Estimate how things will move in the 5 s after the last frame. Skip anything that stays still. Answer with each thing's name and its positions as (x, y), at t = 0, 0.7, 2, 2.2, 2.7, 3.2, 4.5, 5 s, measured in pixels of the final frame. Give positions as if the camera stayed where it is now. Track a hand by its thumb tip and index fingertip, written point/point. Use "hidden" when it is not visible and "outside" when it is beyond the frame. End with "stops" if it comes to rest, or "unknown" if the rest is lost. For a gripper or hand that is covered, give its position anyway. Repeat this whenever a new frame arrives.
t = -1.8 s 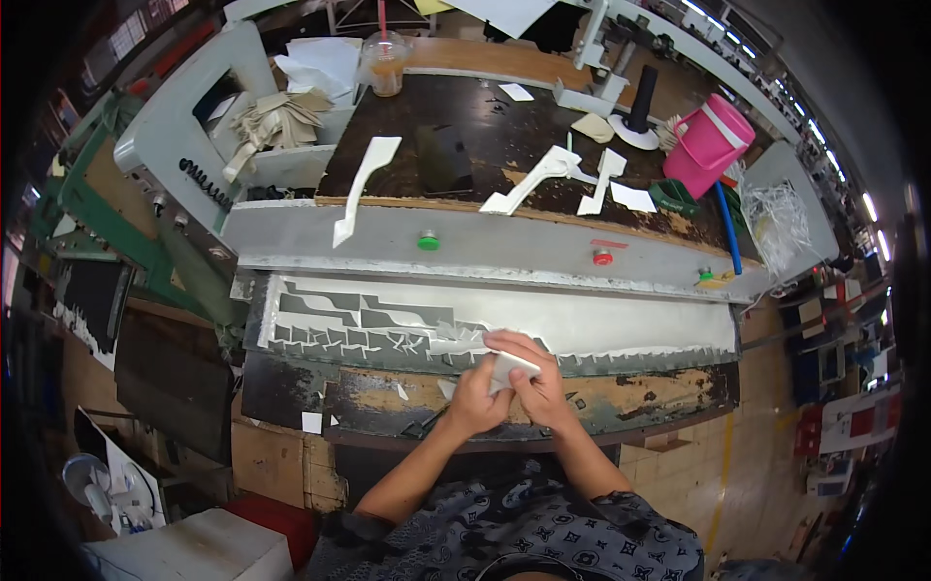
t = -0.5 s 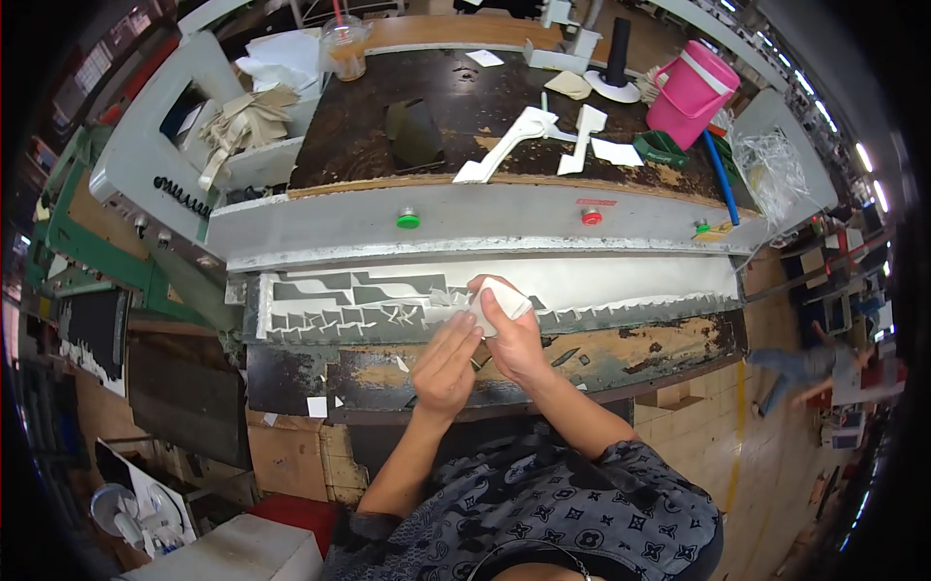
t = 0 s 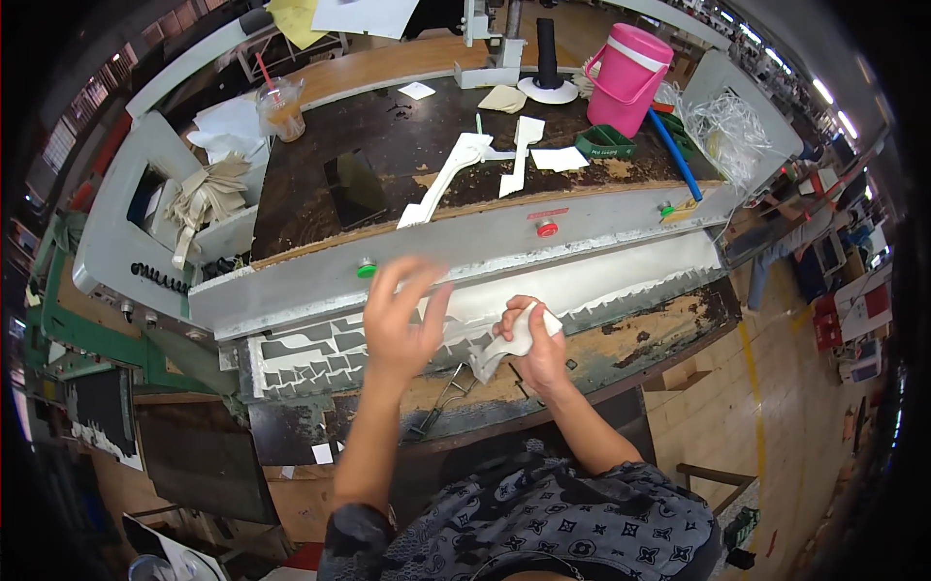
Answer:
stack of white cut pieces: (512, 338) (543, 317) (596, 312) (624, 289) (563, 231) (551, 315) (608, 291) (551, 293)
small stack of white cut strips: (444, 176) (408, 145) (492, 109) (439, 92) (478, 192) (483, 331) (584, 335) hidden
white cut strip: (519, 154) (519, 154) (469, 149) hidden hidden hidden hidden hidden
left hand: (446, 287)/(440, 271) (401, 174)/(398, 166) (508, 104)/(493, 86) (424, 76)/(419, 53) (489, 205)/(441, 166) (424, 288)/(450, 290) (578, 338)/(566, 321) (529, 302)/(501, 276)
right hand: (541, 301)/(508, 305) (547, 283)/(525, 288) (599, 286)/(587, 286) (617, 269)/(608, 264) (532, 250)/(531, 206) (545, 331)/(514, 347) (648, 281)/(559, 286) (562, 262)/(539, 279)

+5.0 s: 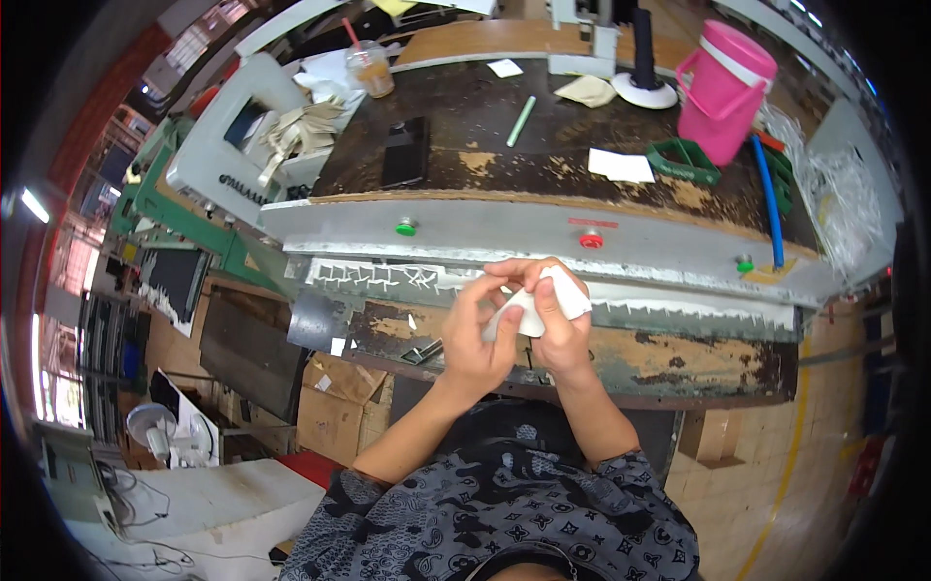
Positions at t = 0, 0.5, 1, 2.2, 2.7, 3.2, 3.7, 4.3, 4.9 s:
stack of white cut pieces: (538, 305) (449, 196) (526, 145) (494, 133) (495, 149) stops
green metal cutting die: (426, 352) (426, 352) (426, 352) (426, 352) (472, 329) (448, 314) (474, 317) (502, 320) (497, 326)
worn sliding press table: (545, 346) (545, 346) (545, 346) (545, 346) (527, 350) (528, 369) (489, 402) stops
left hand: (518, 305)/(496, 271) (419, 234)/(415, 213) (473, 160)/(496, 144) (473, 174)/(481, 115) (467, 359)/(465, 322) (454, 332)/(453, 293) (453, 297)/(436, 302) (476, 331)/(470, 298) (497, 336)/(501, 340)
right hand: (544, 278)/(523, 287) (477, 146)/(452, 150) (555, 147)/(576, 126) (522, 157)/(536, 128) (531, 406)/(544, 390) (524, 421)/(540, 406) (537, 336)/(535, 321) (544, 339)/(551, 320) (494, 382)/(486, 358)

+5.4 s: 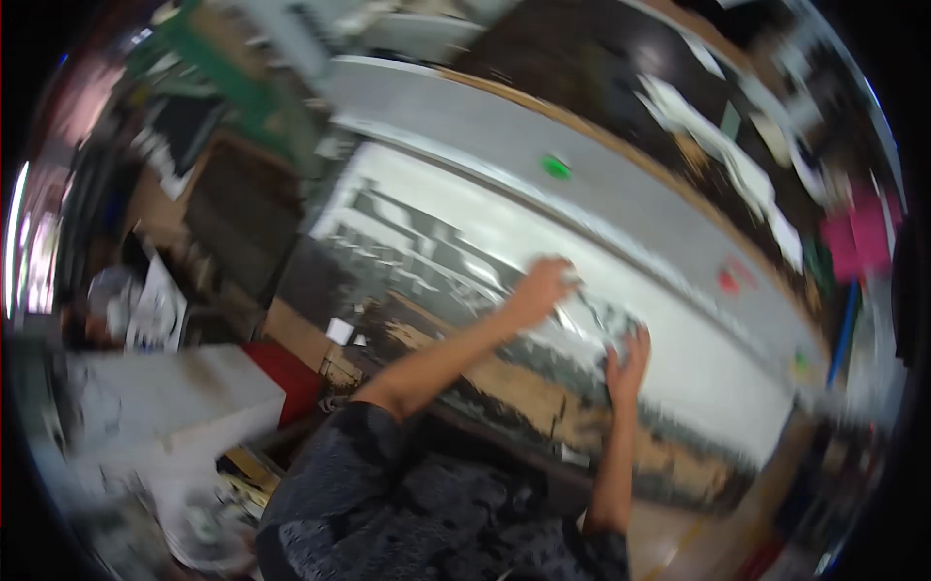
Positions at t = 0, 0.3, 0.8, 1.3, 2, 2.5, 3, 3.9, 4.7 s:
green metal cutting die: (599, 308) (598, 303) (607, 302) (586, 315) (578, 317) (578, 318) (577, 318) (592, 324) (592, 324)
worn sliding press table: (509, 389) (509, 389) (509, 389) (509, 389) (509, 389) (509, 389) (509, 389) (509, 389) (547, 387)
left hand: (566, 292)/(578, 280) (572, 351)/(573, 337) (508, 356)/(508, 352) (546, 299)/(547, 270) (540, 303)/(539, 269) (535, 301)/(534, 269) (533, 301)/(533, 270) (526, 252)/(521, 230) (496, 313)/(481, 312)
right hand: (610, 347)/(622, 333) (623, 343)/(632, 344) (627, 342)/(638, 344) (613, 350)/(626, 353) (606, 352)/(620, 354) (603, 352)/(617, 351) (605, 356)/(615, 354) (588, 389)/(613, 379) (498, 437)/(515, 422)

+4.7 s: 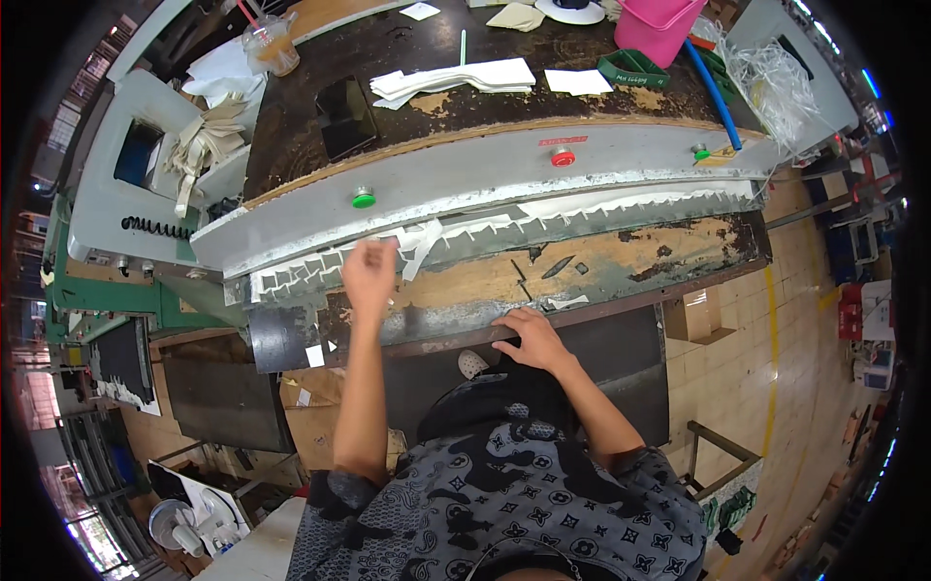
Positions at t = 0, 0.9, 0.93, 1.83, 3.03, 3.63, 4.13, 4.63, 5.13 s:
green metal cutting die: (468, 199) (468, 199) (468, 199) (395, 191) (458, 298) (458, 298) (458, 298) (462, 277) (442, 236)
white cut strip: hidden hidden hidden (467, 182) (597, 187) (563, 188) (560, 196) (582, 184) (488, 221)
worn sliding press table: (502, 286) (491, 289) (490, 290) (504, 315) stops
left hand: (391, 240)/(385, 252) (460, 354)/(445, 340) (459, 352)/(445, 340) (418, 203)/(396, 183) (472, 7)/outside outside outside (481, 291)/(466, 253) (454, 267)/(444, 248)
right hand: (495, 347)/(497, 325) (513, 333)/(526, 320) (516, 330)/(528, 319) (515, 249)/(529, 212) (579, 200)/(582, 203) (546, 201)/(552, 204) (545, 199)/(550, 198) (579, 201)/(578, 200) (491, 239)/(489, 230)

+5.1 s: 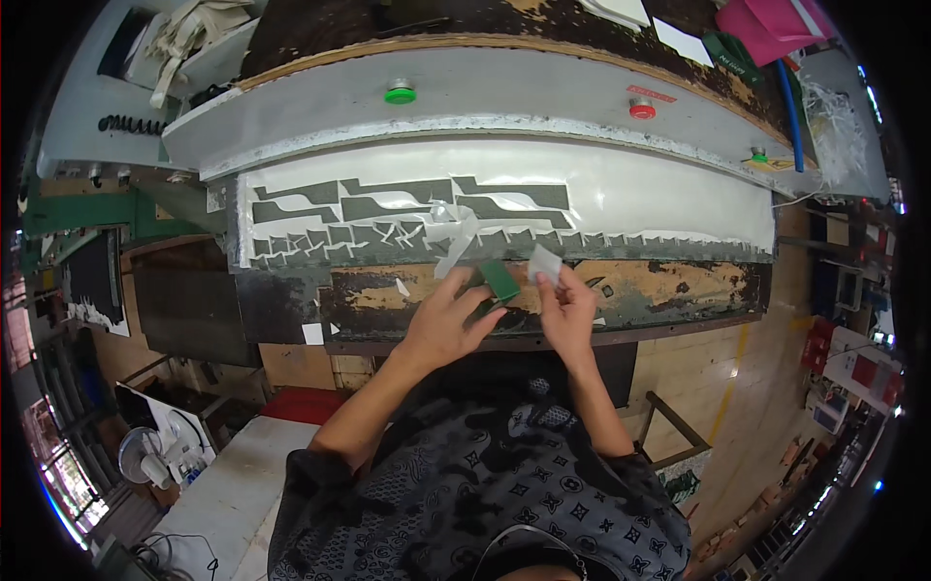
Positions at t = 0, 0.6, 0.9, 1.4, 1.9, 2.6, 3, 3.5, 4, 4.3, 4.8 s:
green metal cutting die: (495, 282) (438, 301) (332, 334) (314, 344) (348, 343) (612, 205) (614, 223) stops
white cut strip: (545, 264) (475, 293) (565, 256) (331, 51) (284, 22) stops
left hand: (499, 315)/(493, 291) (457, 330)/(462, 310) (355, 341)/(358, 330) (345, 346)/(341, 337) (376, 331)/(340, 324) (578, 217)/(544, 204) (567, 235)/(554, 202) (563, 234)/(557, 221) (570, 248)/(561, 229) stops
right hand: (540, 278)/(539, 261) (484, 301)/(465, 279) (637, 233)/(615, 214) outside (381, 110)/(381, 58) (636, 226)/(630, 204) (636, 238)/(642, 219) (646, 240)/(649, 221) stops

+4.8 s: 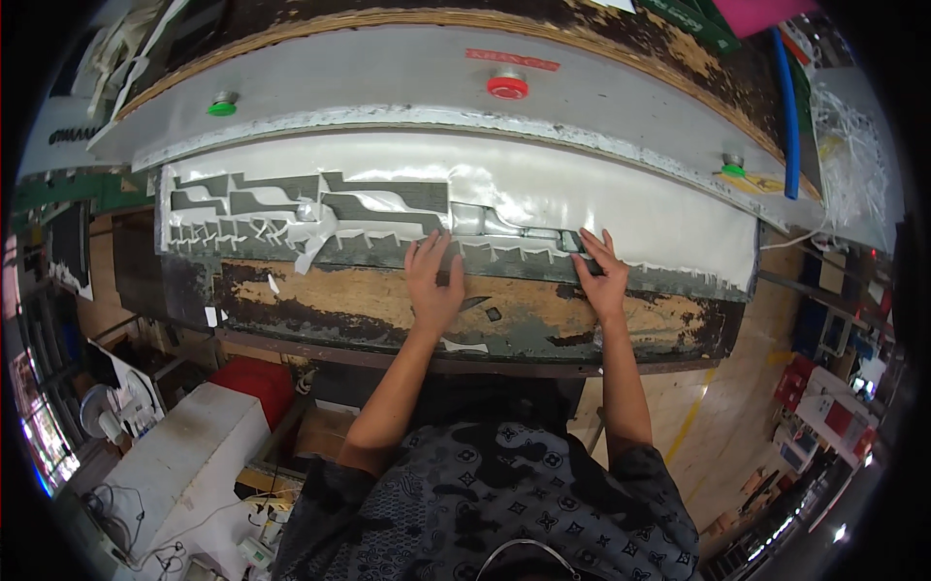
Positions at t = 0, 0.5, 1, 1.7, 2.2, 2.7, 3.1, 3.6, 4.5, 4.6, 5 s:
green metal cutting die: (516, 229) (515, 229) (516, 228) (518, 228) (518, 228) (518, 228) (518, 228) (517, 228) (505, 204) (502, 201) (510, 203)
left hand: (456, 258)/(448, 235) (454, 258)/(445, 235) (459, 257)/(449, 234) (472, 359)/(466, 336) (468, 362)/(462, 342) (472, 360)/(465, 340) (470, 363)/(464, 345) (545, 246)/(541, 233) (456, 198)/(430, 163) (452, 200)/(441, 164) (462, 205)/(441, 177)
right hand: (575, 256)/(580, 236) (576, 253)/(579, 235) (578, 252)/(581, 233) (599, 263)/(609, 259) (591, 308)/(602, 313) (530, 361)/(547, 346) (527, 364)/(546, 349) (592, 245)/(594, 233) (553, 230)/(566, 204) (549, 233)/(558, 217) (558, 230)/(566, 227)

